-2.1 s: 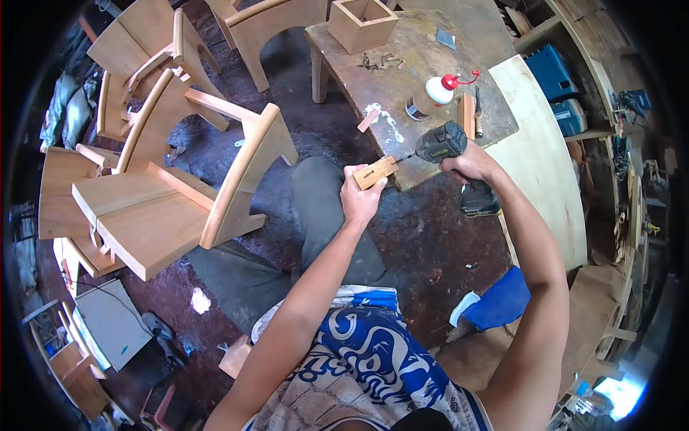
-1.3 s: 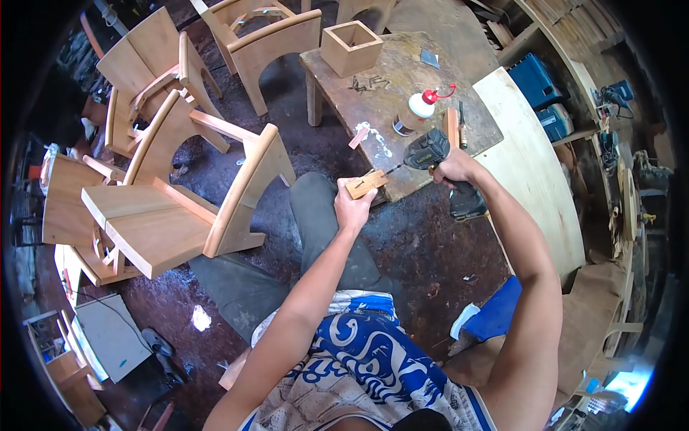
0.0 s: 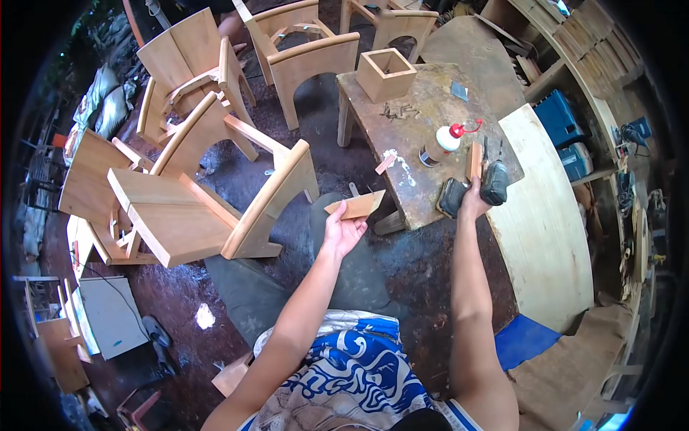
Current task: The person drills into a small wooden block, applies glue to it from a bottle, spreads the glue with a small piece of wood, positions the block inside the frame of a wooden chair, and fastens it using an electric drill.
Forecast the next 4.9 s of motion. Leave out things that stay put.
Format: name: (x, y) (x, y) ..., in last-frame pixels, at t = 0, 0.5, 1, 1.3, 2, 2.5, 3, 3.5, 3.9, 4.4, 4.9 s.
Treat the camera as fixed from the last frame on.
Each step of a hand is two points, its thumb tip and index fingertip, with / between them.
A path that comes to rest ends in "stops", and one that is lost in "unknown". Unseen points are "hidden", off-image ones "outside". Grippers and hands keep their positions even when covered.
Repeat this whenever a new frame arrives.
small wooden block with angled ends: (357, 206) (369, 210) (367, 222) (359, 233) (353, 237) (349, 238) (341, 260) (340, 270) (339, 269) (343, 273) (345, 272)
black cordless drill: (476, 192) (469, 187) (460, 189) stops
wood glue bottle with red nozzle: (441, 144) (441, 144) (441, 144) (441, 144) (444, 128) (589, 342) (412, 219) (415, 215) (405, 220) (413, 220) (425, 214)
left hand: (341, 200)/(358, 202) (365, 216)/(363, 203) (346, 224)/(357, 213) (350, 246)/(355, 226) (352, 243)/(355, 219) (335, 232)/(359, 235) (323, 259)/(355, 250) (323, 270)/(358, 261) (320, 270)/(356, 261) (324, 272)/(359, 264) (326, 270)/(360, 264)
right hand: (474, 177)/(474, 181) (461, 180)/(470, 184) (385, 224)/(387, 202) (369, 220)/(365, 202) (460, 120)/(448, 112) (576, 367)/(588, 342) (424, 231)/(418, 187) (425, 223)/(420, 181) (419, 235)/(414, 178) (425, 242)/(420, 175) (435, 230)/(433, 174)

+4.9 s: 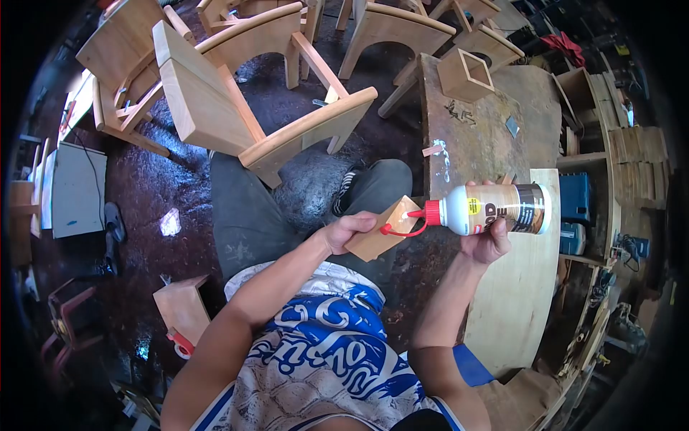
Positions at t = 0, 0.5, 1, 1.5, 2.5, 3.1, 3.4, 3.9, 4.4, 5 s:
small wooden block with angled ends: (383, 230) (382, 223) (380, 187) (388, 189) (389, 190) (360, 179) (357, 177) (357, 179) (362, 186) (362, 186)
wood glue bottle with red nozzle: (493, 209) (491, 208) (478, 209) (474, 213) (478, 206) (490, 163) (490, 171) stops
thin flat wooden stick: (432, 150) (432, 150) (432, 150) (432, 150) (432, 150) (432, 150) (432, 150) (434, 152) (433, 164) (382, 181)
left hand: (370, 219)/(396, 228) (365, 209)/(393, 222) (362, 167)/(395, 174) (368, 169)/(402, 178) (373, 169)/(403, 181) (347, 165)/(372, 171) (342, 163)/(365, 167) (338, 168)/(360, 165) (350, 182)/(368, 178) (353, 186)/(369, 179)
right hand: (503, 226)/(510, 181) (498, 228)/(511, 178) (491, 235)/(500, 176) (480, 235)/(498, 178) (481, 231)/(495, 178) (497, 165)/(489, 150) (487, 173)/(478, 161) (432, 157)/(435, 158) (449, 177)/(448, 174) (397, 202)/(397, 194)

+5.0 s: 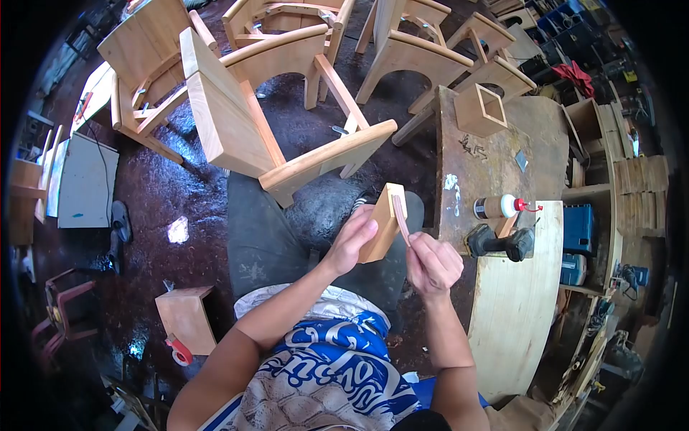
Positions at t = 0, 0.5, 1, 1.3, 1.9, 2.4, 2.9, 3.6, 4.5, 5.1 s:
small wooden block with angled ends: (382, 223) (385, 225) (391, 229) (388, 231) (388, 244) (391, 244) (393, 235) (393, 232) (370, 202) (376, 205)
thin flat wooden stick: (402, 221) (409, 227) (423, 229) (412, 232) (426, 238) (427, 236) (436, 229) (437, 226) (426, 239) (418, 240)
left hand: (374, 223)/(388, 217) (374, 220)/(389, 212) (380, 223)/(396, 220) (379, 224)/(396, 223) (379, 230)/(398, 243) (379, 232)/(399, 238) (383, 228)/(401, 227) (386, 229)/(398, 217) (350, 193)/(375, 187) (353, 195)/(378, 190)
right hand: (414, 242)/(417, 237) (421, 246)/(422, 240) (431, 244)/(435, 238) (421, 250)/(423, 241) (439, 251)/(438, 246) (441, 251)/(439, 245) (449, 246)/(449, 238) (440, 244)/(443, 237) (420, 256)/(427, 254) (410, 259)/(418, 253)

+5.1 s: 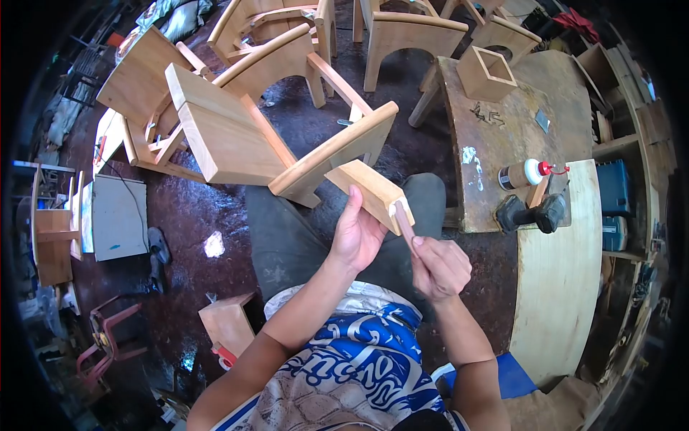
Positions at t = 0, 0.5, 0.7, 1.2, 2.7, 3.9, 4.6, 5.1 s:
small wooden block with angled ends: (372, 193) (367, 190) (369, 192) (373, 202) (325, 215) (301, 186) (349, 163) (361, 147)
thin flat wooden stick: (406, 226) (401, 239) (408, 226) (410, 216) (475, 172) (464, 163) stops
left hand: (345, 187)/(373, 177) (340, 185)/(367, 174) (342, 185)/(370, 173) (344, 191)/(372, 183) (315, 211)/(327, 203) (296, 207)/(274, 155) (362, 170)/(347, 159) (362, 183)/(340, 155)
right hand: (416, 246)/(419, 239) (415, 256)/(418, 248) (419, 247)/(423, 240) (429, 236)/(427, 229) (474, 180)/(475, 172) (336, 134)/(327, 120) (368, 198)/(372, 164) (358, 166)/(377, 141)

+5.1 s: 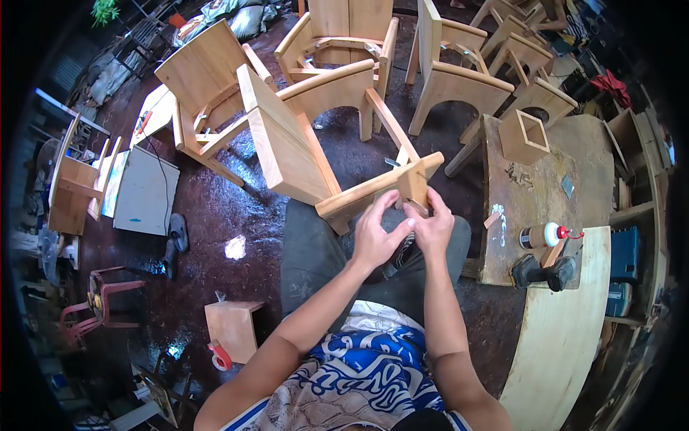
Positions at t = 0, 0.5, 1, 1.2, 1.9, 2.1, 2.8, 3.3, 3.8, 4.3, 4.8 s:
small wooden block with angled ends: (413, 191) (467, 193) (474, 210) (453, 186) (433, 182) (425, 187) (431, 191) (418, 185) (415, 177) (413, 187) (399, 196)
wooden chair frame: (320, 151) (323, 152) (336, 177) (339, 193) (346, 172) (343, 172) (341, 191) (337, 177) (328, 169) (337, 168) (338, 177)
left hand: (410, 223)/(396, 195) (270, 115)/(265, 103) (288, 178)/(268, 144) (305, 220)/(272, 179) (302, 169)/(283, 133) (291, 173)/(270, 138) (325, 251)/(275, 222) (303, 212)/(263, 178) (291, 190)/(261, 155) (293, 208)/(254, 176) (300, 233)/(252, 207)
right hand: (406, 207)/(426, 188) (465, 194)/(463, 191) (473, 216)/(473, 208) (452, 196)/(451, 190) (435, 186)/(431, 184) (423, 193)/(422, 188) (430, 198)/(430, 194) (419, 192)/(416, 186) (415, 183)/(413, 179) (413, 194)/(412, 189) (401, 205)/(396, 197)

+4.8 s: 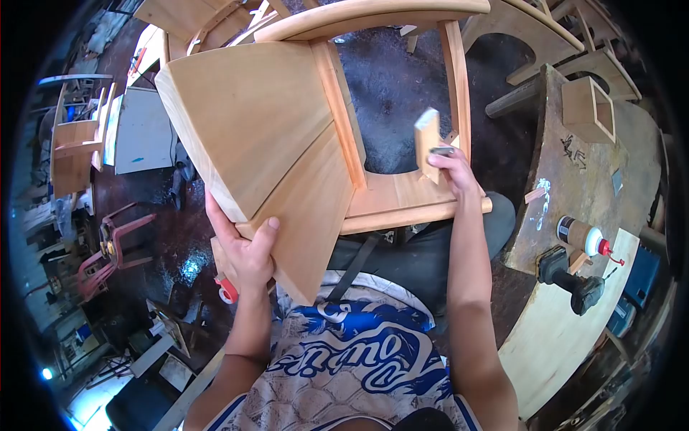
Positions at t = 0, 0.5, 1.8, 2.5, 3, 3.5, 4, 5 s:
small wooden block with angled ends: (428, 144) (384, 148) (382, 163) stops
wooden chair frame: (339, 124) (354, 123) (333, 116) stops
left hand: (274, 218)/(213, 178) (270, 209)/(207, 175) (355, 143)/(358, 136) (357, 145)/(359, 136) (357, 149)/(359, 137) (359, 158)/(363, 143) (356, 158)/(360, 143) (353, 151)/(357, 146)
right hand: (430, 157)/(425, 143) (391, 157)/(385, 142) (392, 174)/(385, 158) (390, 175)/(383, 159) (389, 175)/(381, 161) (388, 178)/(383, 162) (389, 176)/(382, 163) (401, 182)/(396, 169)

